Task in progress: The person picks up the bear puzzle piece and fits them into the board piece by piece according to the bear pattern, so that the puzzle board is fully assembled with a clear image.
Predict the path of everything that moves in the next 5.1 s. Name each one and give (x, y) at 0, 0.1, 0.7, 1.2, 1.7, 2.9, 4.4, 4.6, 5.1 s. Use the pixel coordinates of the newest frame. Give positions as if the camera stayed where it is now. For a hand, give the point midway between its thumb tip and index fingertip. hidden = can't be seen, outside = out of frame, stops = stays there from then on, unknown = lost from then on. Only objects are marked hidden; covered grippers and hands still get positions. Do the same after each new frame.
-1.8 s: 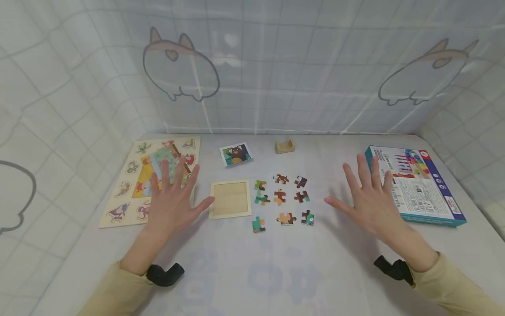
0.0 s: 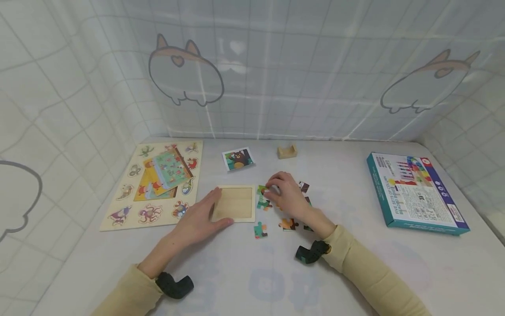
lime green corner puzzle piece: (263, 190) (263, 190) (263, 188) (262, 187) (250, 191) (227, 193) stops
right hand: (258, 192) (258, 192) (259, 190) (259, 189) (245, 192) (223, 194) stops

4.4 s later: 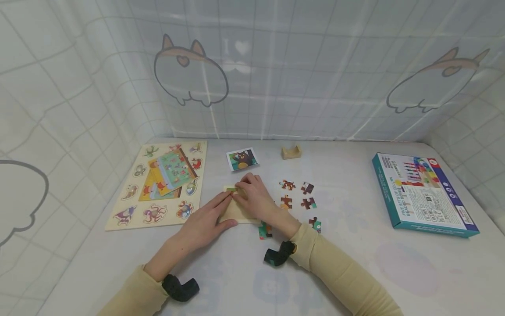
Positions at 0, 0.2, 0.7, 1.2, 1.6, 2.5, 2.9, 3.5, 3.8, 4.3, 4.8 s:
right hand: (226, 192) (226, 192) (227, 191) (253, 188) (269, 186) (284, 185) stops

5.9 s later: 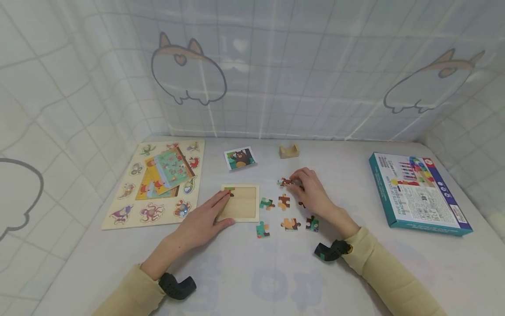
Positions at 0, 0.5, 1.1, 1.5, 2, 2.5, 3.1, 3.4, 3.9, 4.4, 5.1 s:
brown bear face puzzle piece: (285, 182) (269, 182) (248, 186) (239, 187) stops
right hand: (283, 184) (267, 184) (246, 187) (236, 188) stops

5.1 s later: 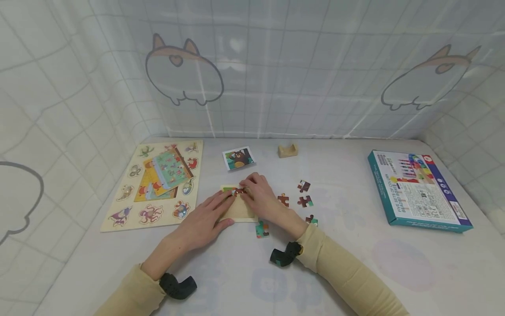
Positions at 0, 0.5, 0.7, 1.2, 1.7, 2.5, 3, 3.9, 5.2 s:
right hand: (233, 191) (233, 191) (232, 191) (232, 191) (239, 183) (303, 177) (303, 183) stops

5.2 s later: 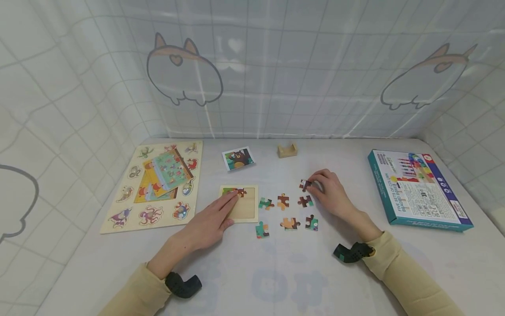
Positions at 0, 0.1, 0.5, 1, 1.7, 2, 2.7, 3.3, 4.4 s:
dark purple-brown corner puzzle piece: (305, 185) (305, 185) (306, 185) (306, 186) (304, 181) (286, 180) (253, 182) (250, 190) (250, 192)
right hand: (303, 186) (303, 186) (303, 186) (303, 186) (301, 182) (283, 181) (248, 182) (245, 191) (244, 193)

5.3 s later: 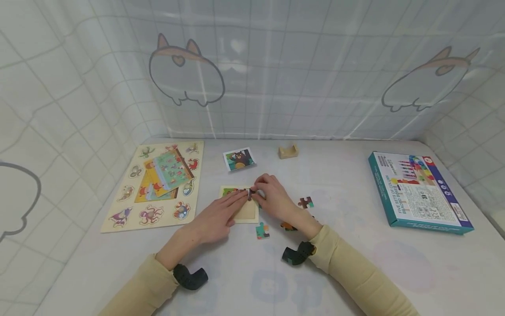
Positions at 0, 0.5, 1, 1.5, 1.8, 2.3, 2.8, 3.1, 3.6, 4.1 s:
left hand: (233, 208) (234, 209) (234, 209) (235, 210) (235, 210) (235, 210) (234, 211) (228, 212) (217, 213) (218, 211)
right hand: (245, 195) (246, 191) (264, 194) (262, 207) (262, 208) (262, 206) (262, 206) stops

